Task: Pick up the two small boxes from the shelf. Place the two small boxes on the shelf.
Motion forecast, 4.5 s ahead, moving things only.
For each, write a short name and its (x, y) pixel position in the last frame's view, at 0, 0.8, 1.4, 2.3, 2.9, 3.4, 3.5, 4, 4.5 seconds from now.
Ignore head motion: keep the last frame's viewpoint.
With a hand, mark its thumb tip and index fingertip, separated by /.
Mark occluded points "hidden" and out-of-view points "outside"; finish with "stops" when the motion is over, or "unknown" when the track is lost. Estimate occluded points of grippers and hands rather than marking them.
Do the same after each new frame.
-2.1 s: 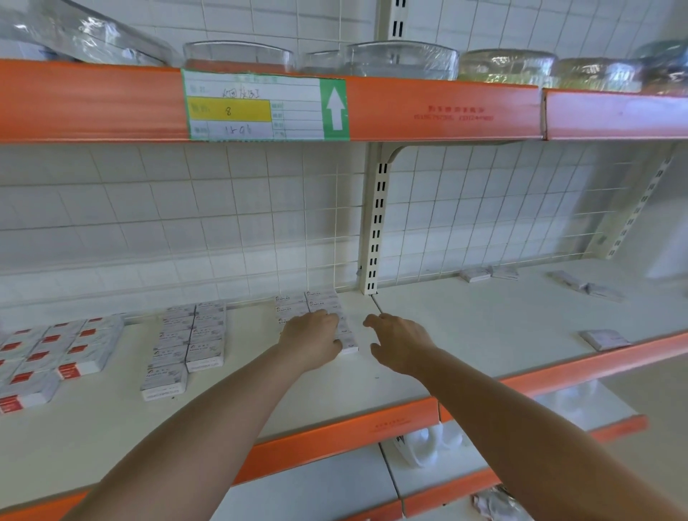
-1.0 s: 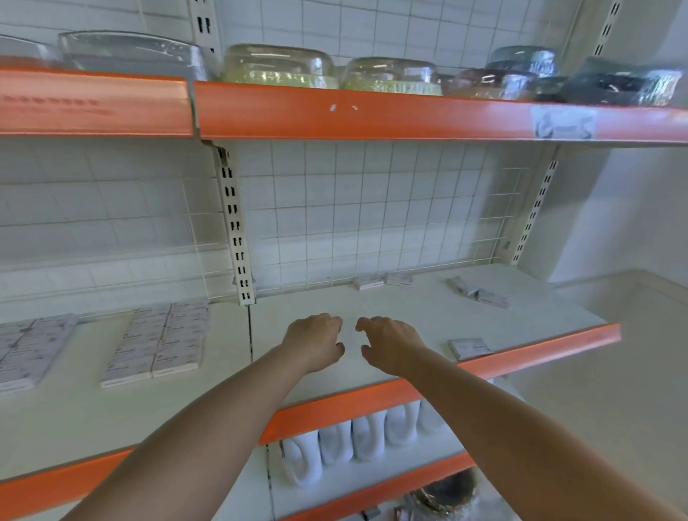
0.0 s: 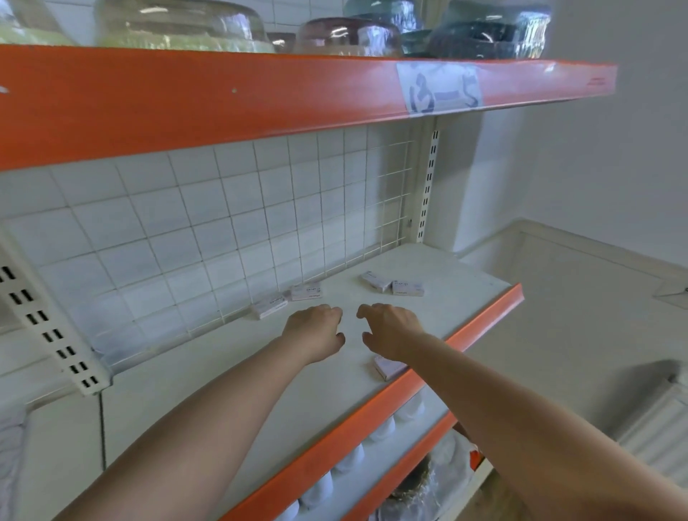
small white staples box: (375, 281) (375, 281) (383, 287) (372, 288) (338, 307) (293, 336) (285, 344) (240, 396) (119, 496)
small white staples box: (407, 288) (407, 288) (405, 287) (399, 281) (363, 297) (322, 320) (315, 326) (277, 367) (173, 454)
left hand: (343, 327)/(336, 316) (381, 292)/(375, 282) (380, 283)/(382, 266) (368, 286)/(367, 277) (331, 311)/(331, 302) (289, 344)/(283, 328) (282, 354)/(275, 337) (237, 413)/(225, 396) outside/(92, 500)
right hand: (365, 327)/(358, 308) (419, 287)/(410, 276) (412, 290)/(407, 277) (408, 282)/(399, 272) (374, 296)/(361, 285) (333, 315)/(314, 303) (326, 321)/(306, 311) (288, 360)/(262, 349) (195, 444)/(167, 429)

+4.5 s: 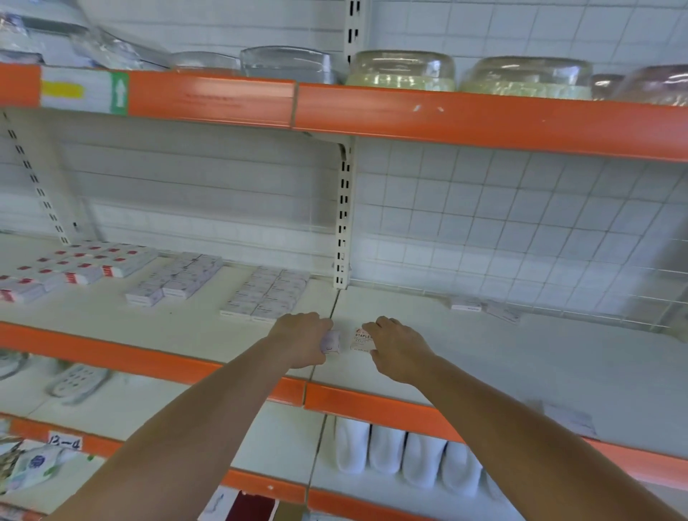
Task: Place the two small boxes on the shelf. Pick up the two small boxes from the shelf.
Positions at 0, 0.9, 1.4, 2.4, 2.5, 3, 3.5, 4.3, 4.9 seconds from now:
small white staples box: (330, 341) (241, 333) (236, 326) (235, 321) (236, 321) (234, 321) (231, 322) stops
small white staples box: (363, 339) (268, 333) (258, 329) (258, 326) (259, 325) (263, 327) stops
left hand: (319, 347)/(322, 331) (237, 340)/(244, 315) (227, 328)/(242, 308) (222, 317)/(227, 313) (222, 316)/(226, 315) (221, 316)/(219, 319) (251, 314)/(248, 311) (361, 340)/(370, 323) (442, 355)/(439, 332)
right hand: (376, 344)/(366, 325) (277, 335)/(269, 316) (263, 332)/(259, 312) (250, 325)/(258, 311) (252, 324)/(259, 311) (267, 330)/(269, 308) (276, 325)/(289, 306) (386, 348)/(395, 324) (470, 362)/(471, 338)

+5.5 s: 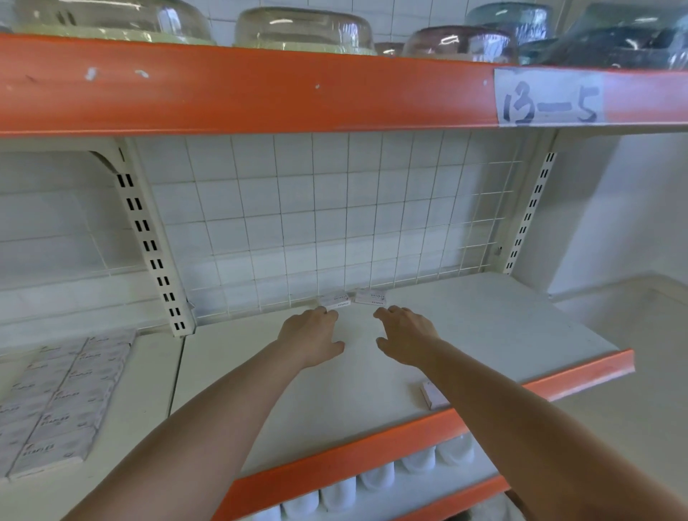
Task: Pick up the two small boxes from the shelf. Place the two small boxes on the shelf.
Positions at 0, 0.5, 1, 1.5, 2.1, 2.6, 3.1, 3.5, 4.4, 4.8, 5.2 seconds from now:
small white staples box: (334, 301) (334, 301) (340, 300) (340, 302) (336, 304) (324, 318) (296, 337) (240, 350) (121, 400) (51, 460) outside
small white staples box: (370, 297) (370, 297) (366, 297) (363, 299) (363, 301) (360, 309) (337, 328) (286, 344) (160, 402) (104, 448) (24, 490)
left hand: (343, 339)/(332, 316) (344, 321)/(331, 304) (335, 304)/(332, 294) (326, 304)/(332, 300) (323, 302)/(326, 295) (312, 319)/(313, 312) (283, 340)/(283, 329) (216, 356)/(222, 345) (83, 413)/(99, 398) outside/(30, 444) outside
right hand: (379, 333)/(375, 309) (377, 321)/(379, 297) (373, 306)/(372, 284) (379, 300)/(370, 290) (382, 304)/(364, 286) (377, 312)/(359, 292) (357, 332)/(333, 309) (304, 349)/(283, 323) (176, 411)/(161, 376) (125, 455)/(102, 417) (43, 494)/(15, 456)

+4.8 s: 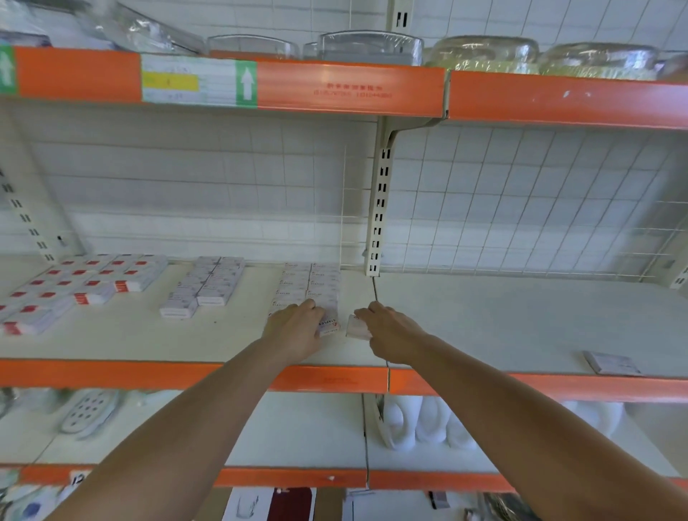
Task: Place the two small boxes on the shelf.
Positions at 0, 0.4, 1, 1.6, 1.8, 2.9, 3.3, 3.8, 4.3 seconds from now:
small white staples box: (328, 325) (286, 334) (264, 346) (262, 342) (249, 338) (267, 344) (282, 342) (285, 337) (285, 338)
small white staples box: (358, 328) (322, 336) (305, 350) (304, 349) (303, 349) (322, 349) (321, 344) (316, 338) (315, 339)
left hand: (316, 322)/(322, 312) (273, 332)/(283, 317) (255, 348)/(267, 330) (262, 344)/(263, 333) (251, 341)/(253, 331) (274, 338)/(268, 335) (276, 340)/(275, 335) (277, 334)/(275, 329) (279, 340)/(276, 328)
right hand: (378, 333)/(357, 309) (340, 339)/(319, 315) (319, 351)/(300, 328) (311, 352)/(299, 332) (310, 351)/(294, 332) (332, 359)/(322, 340) (338, 345)/(315, 332) (327, 340)/(316, 327) (324, 341)/(314, 330)

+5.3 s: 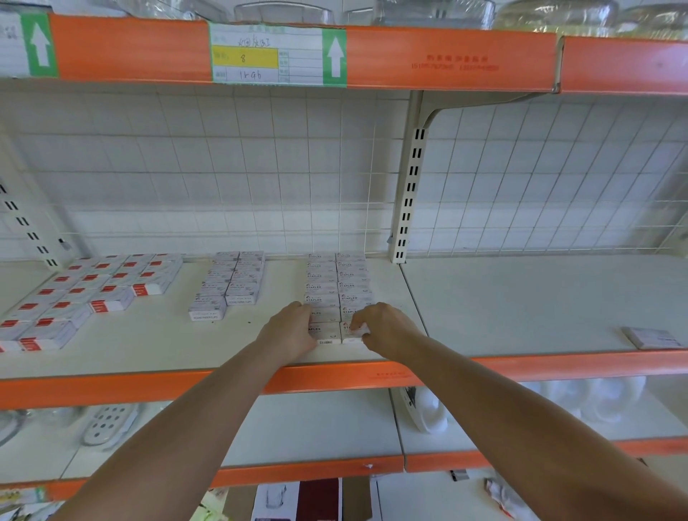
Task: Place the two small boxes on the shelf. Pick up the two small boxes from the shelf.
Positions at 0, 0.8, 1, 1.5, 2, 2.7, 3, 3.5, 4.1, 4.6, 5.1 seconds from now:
small white staples box: (651, 338) (651, 338) (651, 338) (651, 338) (651, 338) (651, 338) (651, 338) (651, 338) (638, 338) (630, 330) (605, 325)
left hand: (310, 334)/(310, 323) (324, 326)/(313, 311) (313, 330)/(309, 320) (304, 331)/(306, 319) (340, 320)/(335, 302) (436, 328)/(425, 311) (510, 331)/(495, 316) (589, 327)/(572, 316) (621, 319)/(610, 309) (602, 311)/(587, 304) (557, 320)/(539, 313)
right hand: (372, 332)/(353, 325) (395, 332)/(380, 313) (396, 343)/(388, 323) (380, 339)/(380, 322) (391, 329)/(386, 299) (483, 334)/(470, 305) (551, 339)/(532, 310) (622, 340)/(604, 314) (637, 339)/(642, 322) (638, 333)/(636, 322) (617, 331)/(606, 311)

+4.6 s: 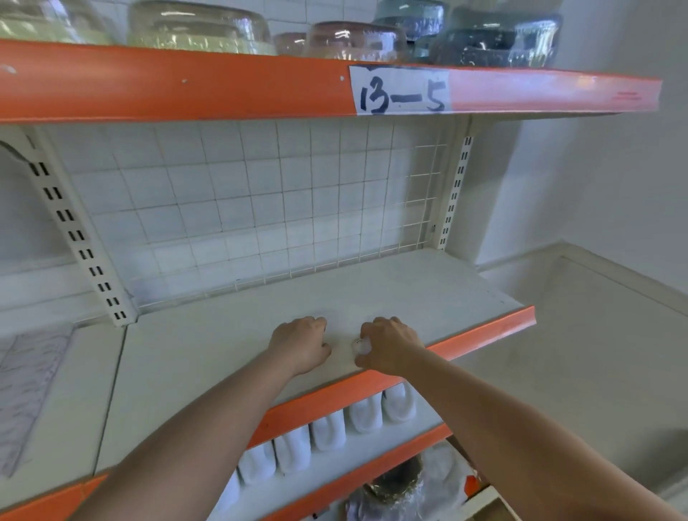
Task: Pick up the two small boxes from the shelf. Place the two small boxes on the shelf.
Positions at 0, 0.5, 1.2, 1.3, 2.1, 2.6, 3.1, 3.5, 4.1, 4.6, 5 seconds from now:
small white staples box: (362, 346) (328, 351) (201, 383) (173, 392) (12, 444) outside outside outside outside (33, 470) (58, 462)
left hand: (325, 337)/(319, 329) (265, 367)/(256, 359) (101, 417)/(101, 404) (63, 426)/(68, 412) outside outside outside outside outside outside outside
right hand: (356, 353)/(363, 337) (325, 362)/(326, 337) (185, 401)/(200, 371) (153, 411)/(173, 377) outside/(12, 425) outside outside outside outside/(14, 433) outside/(44, 426) (39, 439)/(63, 432)

